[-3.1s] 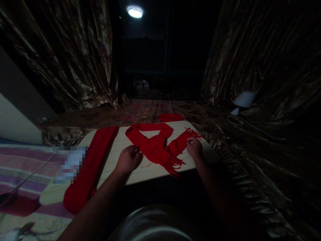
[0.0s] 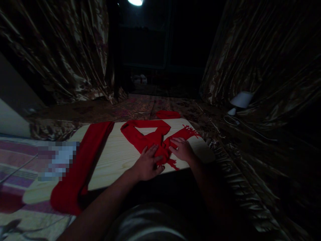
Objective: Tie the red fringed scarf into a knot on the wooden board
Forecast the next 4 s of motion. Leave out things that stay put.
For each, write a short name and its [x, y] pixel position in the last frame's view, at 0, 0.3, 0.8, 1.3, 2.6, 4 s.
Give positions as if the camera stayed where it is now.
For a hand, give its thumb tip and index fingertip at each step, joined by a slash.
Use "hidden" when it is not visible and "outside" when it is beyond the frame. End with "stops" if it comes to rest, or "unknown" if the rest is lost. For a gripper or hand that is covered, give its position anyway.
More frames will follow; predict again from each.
right hand: [170, 147]/[169, 141] [171, 146]/[170, 141] [162, 147]/[163, 145] [158, 151]/[156, 149] [156, 149]/[155, 143] [163, 141]/[160, 138]

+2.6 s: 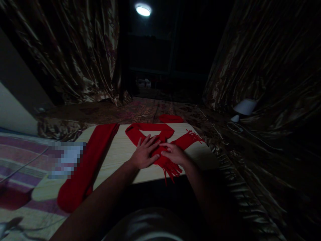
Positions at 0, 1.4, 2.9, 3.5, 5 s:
red fringed scarf: [161, 146] [160, 146] [159, 144] [153, 145] [155, 146]
left hand: [159, 156]/[160, 141] [156, 154]/[156, 143] [148, 144]/[146, 134] [148, 146]/[148, 140] [147, 145]/[146, 144]
right hand: [161, 153]/[159, 147] [167, 145]/[164, 142] [168, 143]/[166, 142] [155, 148]/[156, 139] [157, 147]/[156, 139]

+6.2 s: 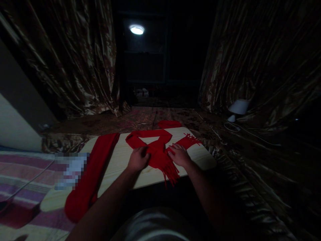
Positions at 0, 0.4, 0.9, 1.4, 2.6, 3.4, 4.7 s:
red fringed scarf: [158, 151] [158, 151] [158, 152] [158, 152] [156, 153] [155, 145] [156, 146]
right hand: [169, 151]/[169, 146] [175, 149]/[175, 150] [172, 150]/[173, 147] [172, 150]/[172, 147] [152, 149]/[147, 145] [163, 126]/[165, 126] [176, 119]/[175, 119]

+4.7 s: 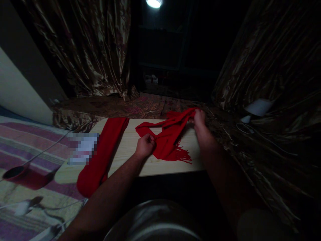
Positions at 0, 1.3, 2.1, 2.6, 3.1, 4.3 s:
left hand: [153, 142]/[153, 141] [153, 141]/[154, 140] [153, 141]/[154, 138] [159, 145]/[162, 137] [153, 140]/[156, 137] [150, 137]/[148, 134]
right hand: [192, 111]/[190, 111] [198, 124]/[196, 122] [167, 142]/[167, 145] [164, 143]/[165, 147] [169, 138]/[171, 145] [181, 132]/[183, 127]

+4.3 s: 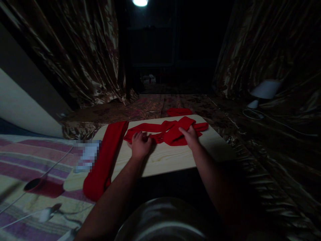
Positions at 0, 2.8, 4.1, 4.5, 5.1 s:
red fringed scarf: [168, 133] [158, 137] [152, 134] [156, 134] [160, 135]
left hand: [149, 137]/[147, 134] [137, 124]/[138, 124] [133, 123]/[133, 123] [132, 125]/[125, 122] [150, 140]/[153, 138]
right hand: [179, 127]/[181, 123] [183, 128]/[184, 126] [175, 154]/[170, 153] [173, 162]/[174, 162] [172, 155]/[173, 150]

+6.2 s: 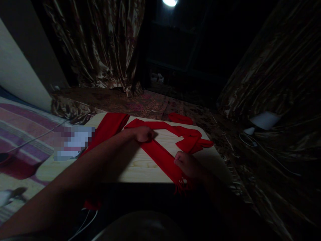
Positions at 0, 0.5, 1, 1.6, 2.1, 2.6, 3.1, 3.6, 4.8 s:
red fringed scarf: [161, 141] [162, 140] [162, 140] [163, 140] [162, 140] [171, 133] [167, 132] [167, 132] [164, 136]
left hand: [148, 141]/[150, 141] [150, 139]/[151, 139] [153, 138]/[154, 134] [160, 150]/[160, 140] [152, 141]/[154, 134] unknown
right hand: [176, 161]/[177, 163] [177, 163]/[178, 163] [181, 161]/[182, 161] [163, 170]/[162, 154] [164, 173]/[161, 157] [156, 137]/[153, 137] [150, 139]/[151, 137] [151, 137]/[151, 138] [149, 157]/[149, 144]

